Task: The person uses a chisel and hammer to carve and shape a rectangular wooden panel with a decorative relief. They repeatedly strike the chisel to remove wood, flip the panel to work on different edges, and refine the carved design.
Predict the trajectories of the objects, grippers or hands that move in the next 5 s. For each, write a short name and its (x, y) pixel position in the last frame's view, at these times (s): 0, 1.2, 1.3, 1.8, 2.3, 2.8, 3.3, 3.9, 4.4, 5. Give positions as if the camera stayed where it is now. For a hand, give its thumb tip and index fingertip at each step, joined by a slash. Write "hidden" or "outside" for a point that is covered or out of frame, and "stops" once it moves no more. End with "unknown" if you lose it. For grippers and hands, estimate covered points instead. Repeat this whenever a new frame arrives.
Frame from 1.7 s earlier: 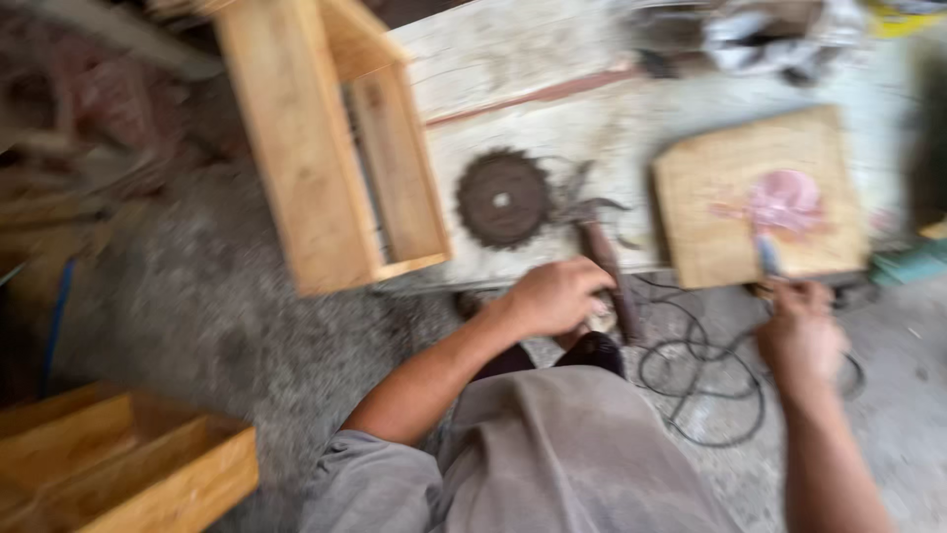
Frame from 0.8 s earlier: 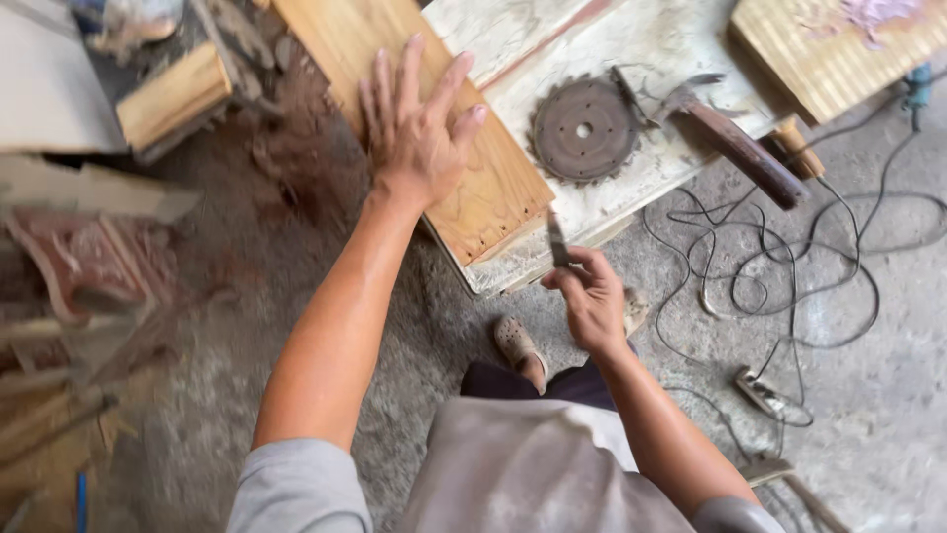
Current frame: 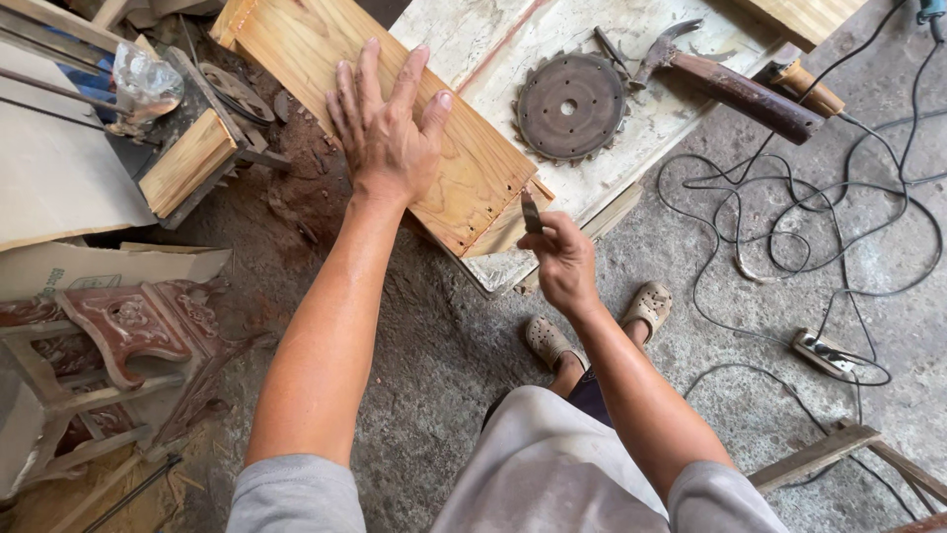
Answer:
wooden drawer frame: (385, 118) (397, 124) (397, 124) (404, 115) (411, 113) (422, 114) (417, 104) (359, 119) (384, 102) (369, 113)
narrow metal putty knife: (533, 219) (546, 241) (542, 240) (508, 268) (503, 289) (467, 267) (488, 273) (484, 304) (647, 90) (314, 149)
left hand: (445, 97)/(419, 50) (448, 94)/(422, 43) (449, 93)/(422, 41) (454, 81)/(423, 27) (458, 66)/(424, 20) (444, 66)/(421, 25) (447, 60)/(420, 4) (361, 131)/(319, 94) (485, 226)/(472, 201) (403, 178)/(379, 159)
right hand: (531, 241)/(527, 230) (555, 269)/(554, 240) (557, 269)/(550, 241) (532, 304)/(517, 272) (532, 323)/(509, 290) (507, 323)/(481, 272) (519, 334)/(510, 281) (541, 345)/(501, 312) (673, 90)/(641, 70) (377, 155)/(321, 148)

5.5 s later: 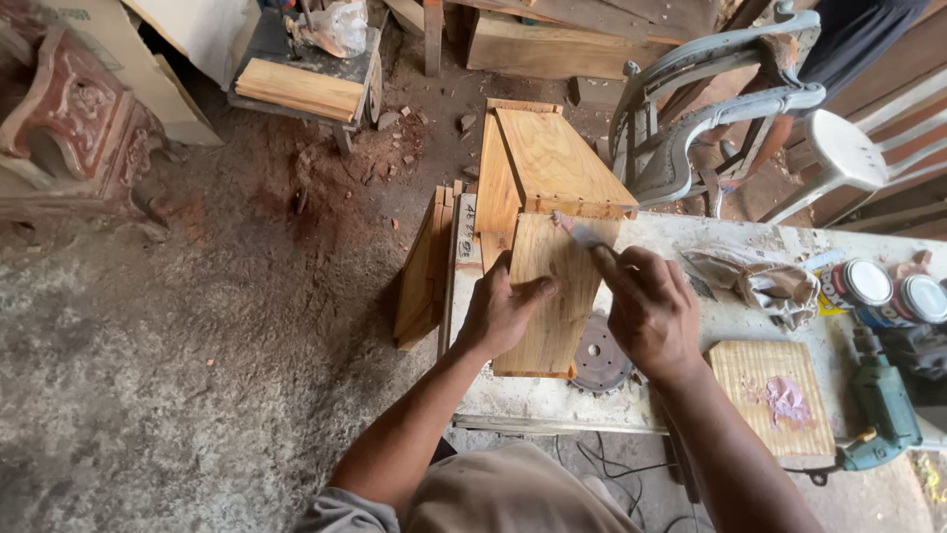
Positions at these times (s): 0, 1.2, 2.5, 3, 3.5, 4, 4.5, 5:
wooden drawer frame: (550, 234) (546, 229) (551, 241) (540, 283) (533, 289) (541, 296) (541, 300) (536, 307)
narrow metal putty knife: (586, 238) (593, 225) (599, 248) (675, 301) (577, 188) (612, 191) (624, 199) (616, 218)
left hand: (546, 287)/(517, 263) (551, 286)/(522, 239) (557, 284)/(538, 245) (520, 426)/(528, 399) (528, 321)/(536, 306) (572, 349)/(581, 311) stops
right hand: (625, 272)/(596, 246) (630, 246)/(604, 237) (633, 263)/(614, 251) (696, 321)/(691, 301) (605, 188)/(589, 196) (639, 195)/(624, 200) (646, 210)/(630, 206) (636, 233)/(621, 215)

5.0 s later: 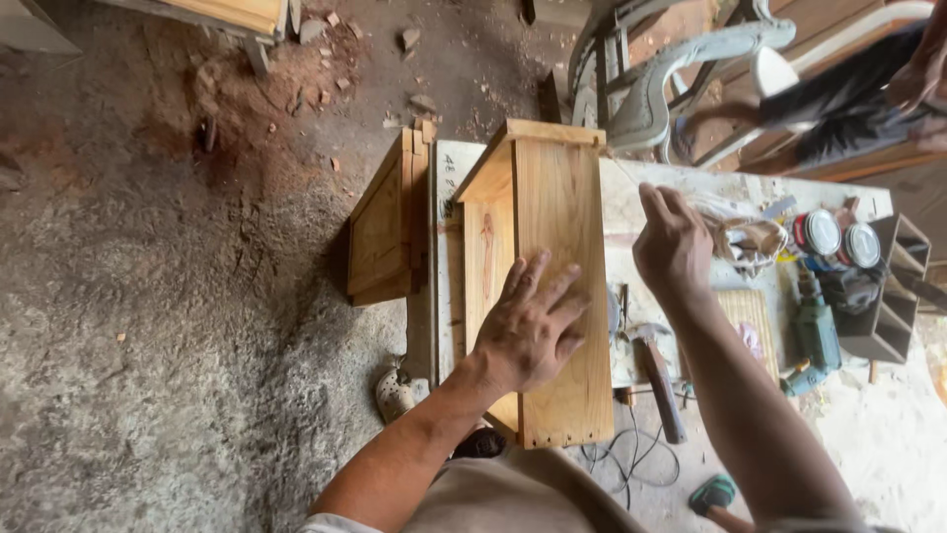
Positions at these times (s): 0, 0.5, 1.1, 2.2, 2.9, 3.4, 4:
wooden drawer frame: (540, 281) (543, 280) (564, 258) (553, 235) (544, 229) (545, 224) (550, 223)
narrow metal putty knife: (630, 178) (632, 179) (647, 133) (584, 431) (589, 428) (601, 421) (609, 417)
left hand: (585, 337)/(586, 292) (585, 336)/(587, 291) (595, 309)/(593, 269) (620, 245)/(617, 221) (614, 240)/(592, 226) (612, 242)/(598, 220) (615, 240)/(603, 215)
right hand: (653, 196)/(637, 174) (665, 194)/(641, 182) (687, 132)/(656, 142) (569, 463)/(593, 446) (600, 464)/(598, 440) (602, 471)/(600, 445) (620, 465)/(609, 436)

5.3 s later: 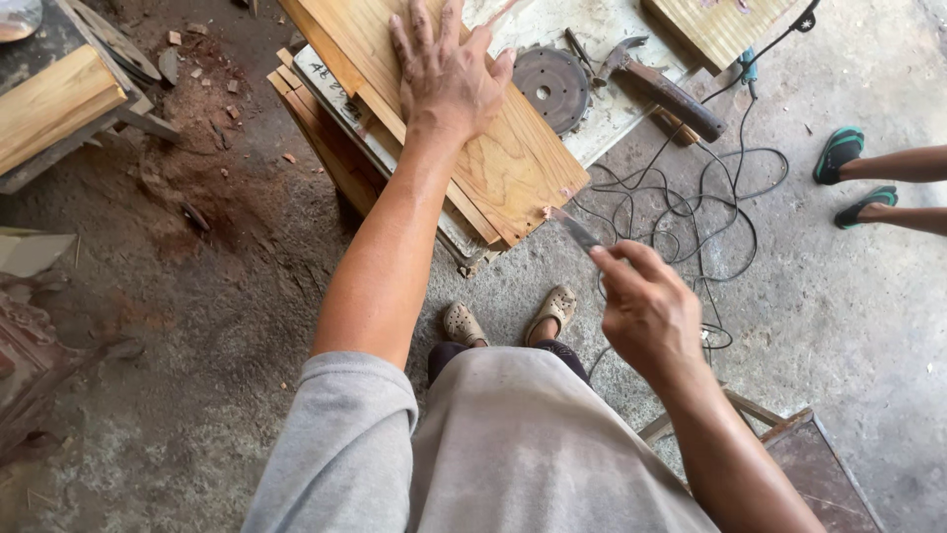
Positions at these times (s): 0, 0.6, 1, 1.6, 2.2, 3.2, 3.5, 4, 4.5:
narrow metal putty knife: (582, 237) (576, 235) (571, 235) (586, 234) (547, 268) (569, 246) (563, 243) (553, 254) (557, 238)
right hand: (608, 270)/(596, 254) (607, 267)/(590, 250) (608, 266)/(583, 242) (619, 259)/(597, 243) (588, 271)/(568, 259) (589, 273)/(583, 252) (577, 278)/(569, 257) (583, 282)/(569, 265) (587, 272)/(571, 251)

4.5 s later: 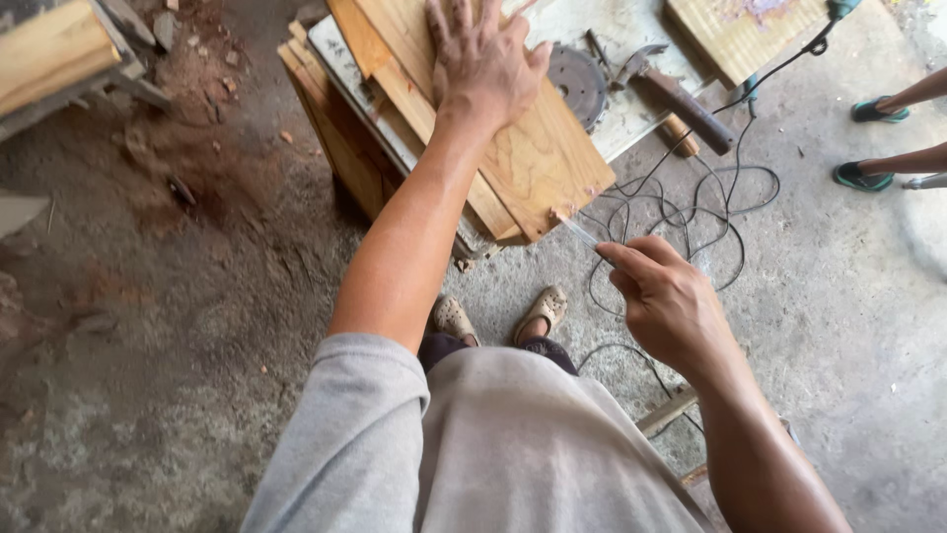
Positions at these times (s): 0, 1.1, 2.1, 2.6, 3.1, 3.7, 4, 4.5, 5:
narrow metal putty knife: (586, 238) (584, 261) (565, 243) (592, 227) (580, 237) (577, 257) (568, 250) (555, 252) (576, 263)
right hand: (615, 273)/(598, 252) (614, 282)/(598, 263) (604, 284)/(580, 260) (642, 255)/(605, 234) (623, 253)/(591, 242) (596, 287)/(589, 266) (595, 282)/(582, 263) (587, 294)/(569, 267) (609, 284)/(588, 263)

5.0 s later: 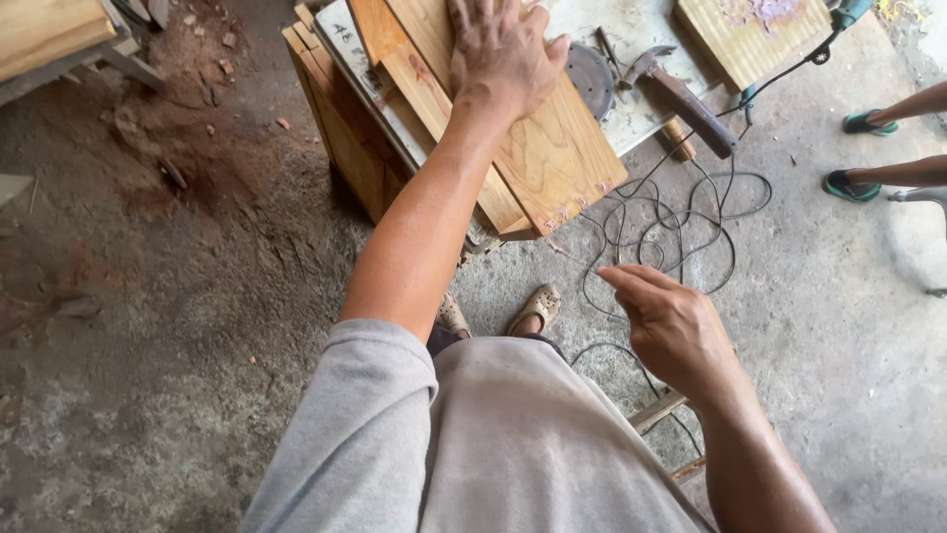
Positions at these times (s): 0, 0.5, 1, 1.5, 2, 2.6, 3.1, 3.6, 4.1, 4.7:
wooden drawer frame: (493, 92) (497, 95) (494, 94) (498, 94) (497, 87) (466, 68) (464, 90) (410, 151) (404, 177) (500, 106)
narrow metal putty knife: (586, 264) (582, 252) (574, 254) (575, 250) (593, 251) (674, 265) (710, 187) (648, 170) (643, 135) (609, 85)
left hand: (561, 33)/(535, 18) (565, 33)/(544, 3) (560, 32)/(540, 4) (565, 28)/outside (564, 32)/(540, 19) (554, 28)/(522, 18) (525, 48)/outside (410, 145)/(301, 114) (347, 234)/(318, 224) (477, 206)/(462, 191)
right hand: (619, 285)/(598, 264) (601, 287)/(595, 268) (593, 290)/(587, 270) (592, 291)/(587, 268) (616, 293)/(605, 274) (679, 278)/(676, 252) (714, 197)/(706, 178) (674, 183)/(658, 174) (638, 180)/(620, 167) (634, 110)/(628, 101)

